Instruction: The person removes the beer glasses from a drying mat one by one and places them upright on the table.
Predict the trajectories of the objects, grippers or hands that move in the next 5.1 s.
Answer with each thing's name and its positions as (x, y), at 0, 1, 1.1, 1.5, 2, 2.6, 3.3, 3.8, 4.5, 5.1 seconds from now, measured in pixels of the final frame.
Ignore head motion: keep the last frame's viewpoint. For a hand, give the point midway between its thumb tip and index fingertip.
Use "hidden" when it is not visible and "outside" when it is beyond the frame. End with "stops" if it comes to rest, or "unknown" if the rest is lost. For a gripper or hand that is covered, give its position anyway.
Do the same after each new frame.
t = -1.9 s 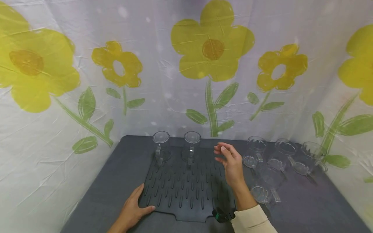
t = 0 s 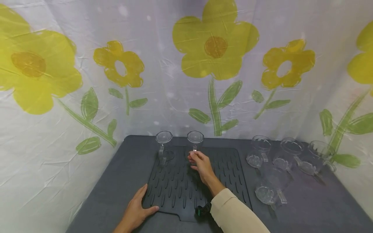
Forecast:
clear beer mug: (195, 147) (199, 148) (201, 149) (207, 151) (222, 161) (235, 169) (234, 172) (236, 172) (231, 178) (226, 180)
right hand: (187, 153) (192, 158) (193, 158) (201, 163) (216, 177) (227, 189) (233, 190) (225, 194) (217, 200) (218, 198)

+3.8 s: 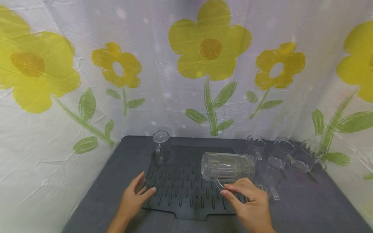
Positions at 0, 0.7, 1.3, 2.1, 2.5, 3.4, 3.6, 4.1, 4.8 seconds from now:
clear beer mug: (228, 167) (223, 171) (219, 174) (216, 169) (215, 167) (210, 165) (212, 165) (224, 161) (260, 155)
left hand: (147, 178) (186, 165) (196, 169) (193, 171) (196, 175) (200, 177) (199, 176) (184, 174) (153, 173)
right hand: (219, 189) (211, 195) (212, 194) (225, 183) (223, 178) (207, 182) (210, 183) (225, 181) (266, 178)

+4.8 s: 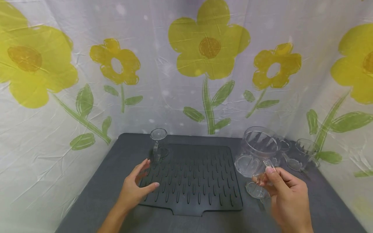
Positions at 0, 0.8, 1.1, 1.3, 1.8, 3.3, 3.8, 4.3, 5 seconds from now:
clear beer mug: (256, 152) (303, 154) (308, 157) (308, 159) (303, 166) (291, 182) stops
left hand: (151, 170) (139, 184) (141, 190) stops
right hand: (262, 174) (313, 177) (320, 181) (320, 182) (313, 183) (298, 191) (315, 187) (330, 183) (333, 188)

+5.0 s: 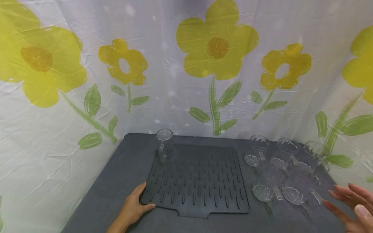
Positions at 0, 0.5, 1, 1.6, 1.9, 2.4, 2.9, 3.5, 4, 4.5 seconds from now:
right hand: (346, 193) (303, 175) (253, 158) (218, 149) (205, 149) (186, 147) (175, 147) (166, 149) (160, 150) (156, 151)

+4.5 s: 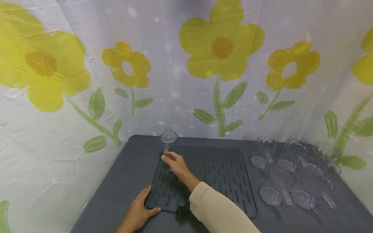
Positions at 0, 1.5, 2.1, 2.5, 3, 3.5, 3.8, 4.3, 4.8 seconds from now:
clear beer mug: (170, 147) (169, 149) (178, 150) (182, 153) (196, 162) (216, 167) (225, 169) (232, 166) (232, 171)
right hand: (160, 153) (162, 157) (170, 160) (175, 166) (191, 176) (210, 184) (218, 187) (229, 184) (228, 189)

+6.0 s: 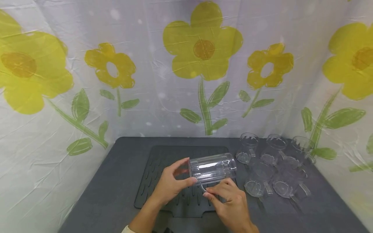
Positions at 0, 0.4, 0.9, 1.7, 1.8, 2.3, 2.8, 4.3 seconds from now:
clear beer mug: (213, 169) (209, 171) (208, 170) (207, 166) (206, 167) (203, 167) (208, 163) (287, 149)
left hand: (189, 167) (188, 169) (186, 170) (189, 176) (190, 177) (191, 179) (184, 175) (139, 180)
right hand: (201, 192) (212, 184) (217, 183) (216, 177) (214, 177) (201, 181) (207, 179) (290, 165)

